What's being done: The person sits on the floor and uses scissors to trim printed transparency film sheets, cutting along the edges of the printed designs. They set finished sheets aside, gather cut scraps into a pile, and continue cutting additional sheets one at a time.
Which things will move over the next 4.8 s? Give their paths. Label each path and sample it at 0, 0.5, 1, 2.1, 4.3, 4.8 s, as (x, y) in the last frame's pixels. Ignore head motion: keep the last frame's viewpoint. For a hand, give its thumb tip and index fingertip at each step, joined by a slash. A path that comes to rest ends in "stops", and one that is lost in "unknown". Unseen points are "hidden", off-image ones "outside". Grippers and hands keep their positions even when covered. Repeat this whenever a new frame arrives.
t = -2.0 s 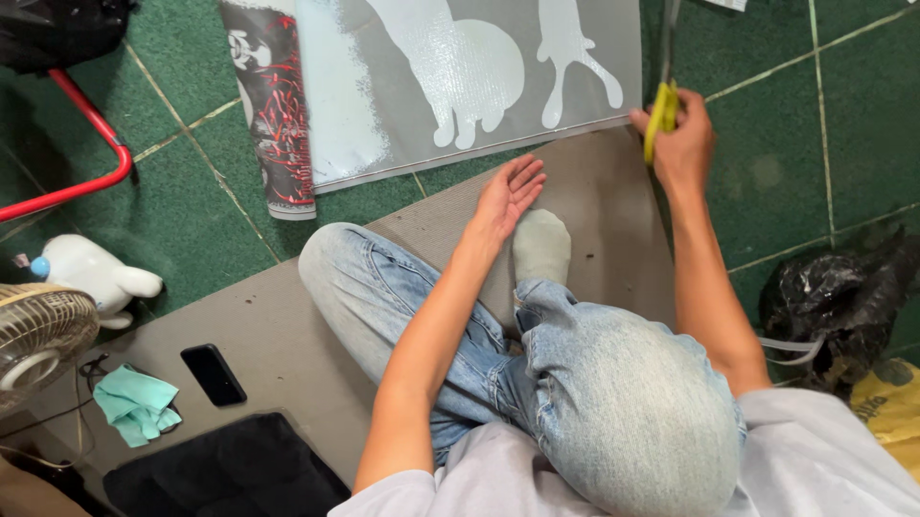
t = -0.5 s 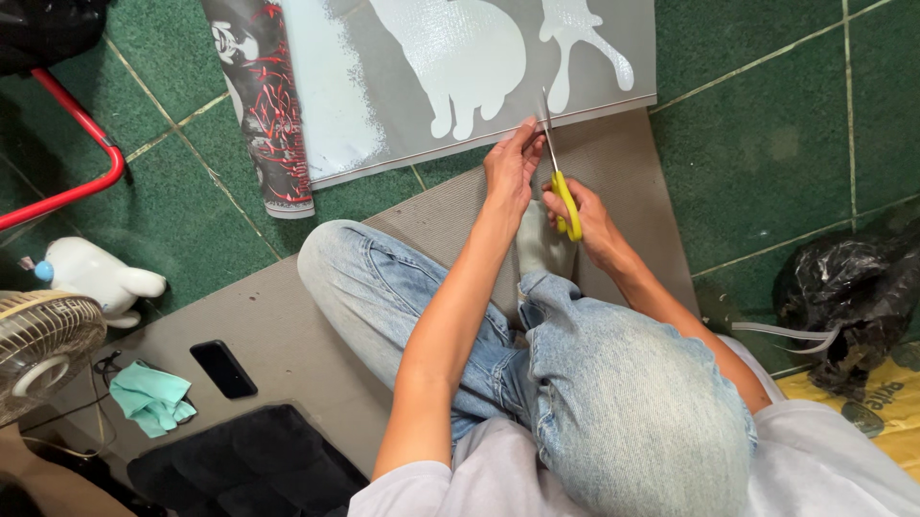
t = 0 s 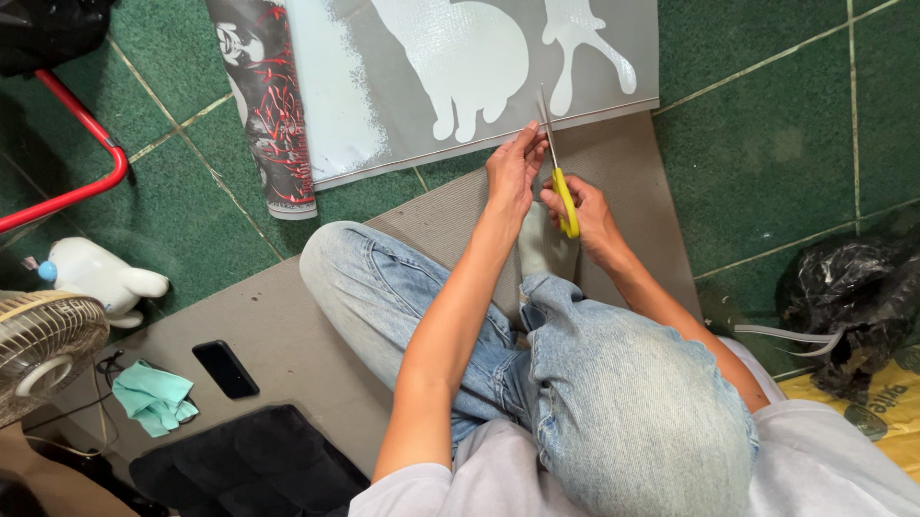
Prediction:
yellow-handled scissors: (556, 172) (557, 164) (555, 138) (558, 53) outside outside
film sheet with portrait print: (427, 79) (428, 79) (431, 79) (419, 79) (403, 66) (401, 64)
left hand: (533, 120)/(536, 124) (536, 122)/(538, 129) (535, 124)/(530, 143) (544, 133)/(547, 140) (422, 125)/(394, 90) (316, 152)/(283, 144)
right hand: (545, 194)/(544, 189) (542, 190)/(555, 177) (540, 163)/(556, 156) (541, 74)/(553, 72) outside unknown

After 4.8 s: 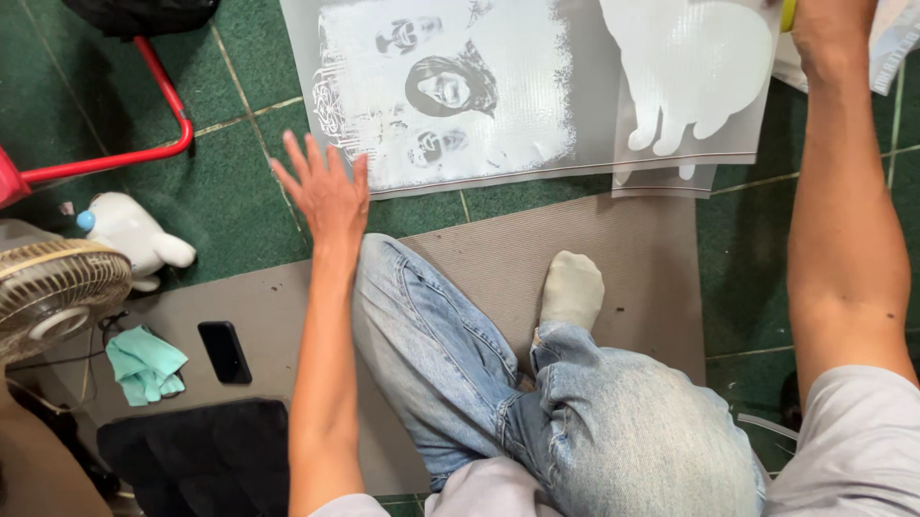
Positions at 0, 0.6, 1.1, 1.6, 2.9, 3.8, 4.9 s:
yellow-handled scissors: (715, 41) (830, 61) (612, 271) (609, 234) (610, 210) (620, 140) (623, 57)
left hand: (372, 158)/(341, 144) (558, 175)/(573, 177) (554, 181)/(568, 182) (565, 180)/(578, 184) (584, 170)/(588, 177) (592, 178)/(597, 183) (597, 201)/(603, 210)

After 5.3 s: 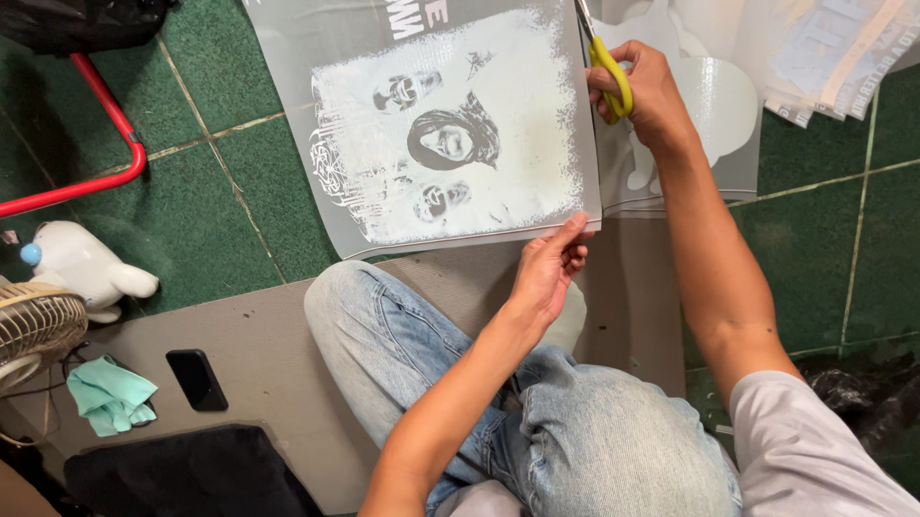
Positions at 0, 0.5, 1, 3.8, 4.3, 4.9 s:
yellow-handled scissors: (597, 43) (594, 22) (597, 3) hidden hidden (684, 5)
film sheet with portrait print: (443, 122) (443, 126) (444, 132) (463, 140) (472, 147) (456, 106)
left hand: (577, 221)/(585, 231) (581, 234)/(589, 247) (583, 244)/(592, 256) (595, 295)/(603, 302) (602, 295)/(609, 299) (582, 228)/(588, 231)
right hand: (589, 70)/(601, 65) (589, 49)/(601, 41) (587, 22)/(599, 17) unknown

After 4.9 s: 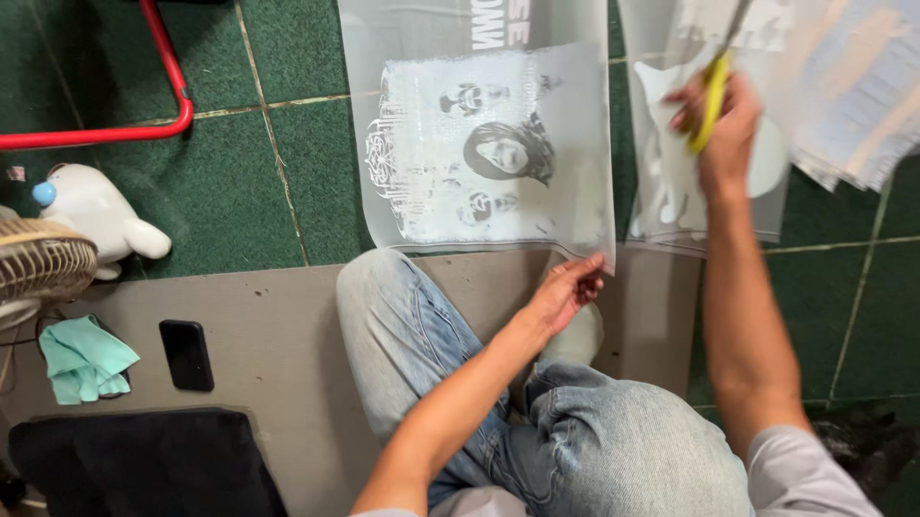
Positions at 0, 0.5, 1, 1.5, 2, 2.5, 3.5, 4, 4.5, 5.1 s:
yellow-handled scissors: (720, 66) (616, 1) (775, 103) (645, 233) (590, 274) (569, 258) (558, 237) (558, 238) (558, 230) (557, 203)
film sheet with portrait print: (489, 129) (483, 103) (567, 115) (482, 98) (463, 109) (458, 124) (457, 133) stops
left hand: (595, 259)/(600, 263) (572, 222)/(592, 221) (497, 206)/(507, 202) (363, 95)/(375, 99) (406, 129)/(414, 129) (524, 193)/(538, 200) (533, 185)/(535, 182) (535, 186)/(535, 184) (536, 188)/(538, 188) (538, 191)/(540, 195)
right hand: (686, 63)/(691, 61) (596, 19)/outside (730, 110)/(770, 95) (618, 249)/(633, 234) (593, 288)/(571, 284) (564, 275)/(553, 269) (544, 258)/(541, 249) (545, 258)/(543, 251) (544, 251)/(560, 239) (545, 224)/(555, 217)

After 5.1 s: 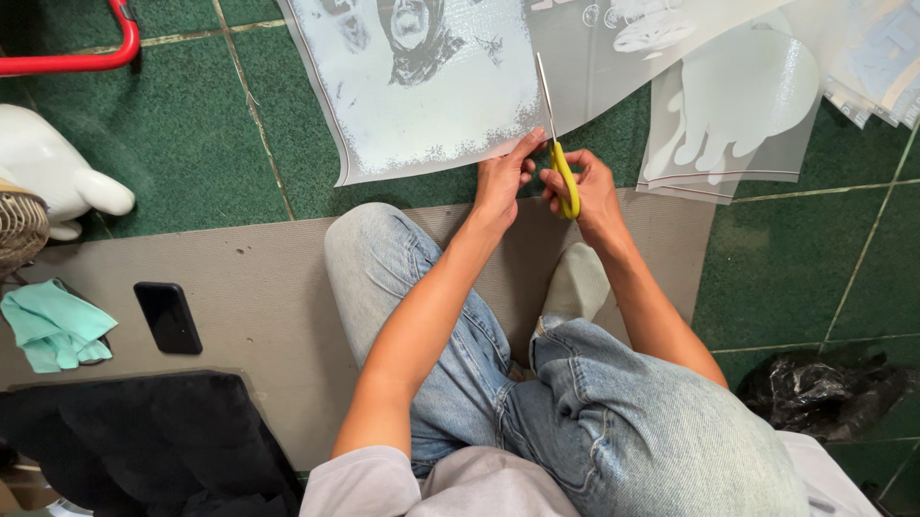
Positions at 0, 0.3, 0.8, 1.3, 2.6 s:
yellow-handled scissors: (558, 148) (558, 136) (560, 117) (560, 98) (563, 63)
right hand: (545, 171)/(554, 164) (547, 159)/(556, 154) (550, 143)/(558, 137) (556, 124)/(562, 119) (554, 85)/(560, 82)

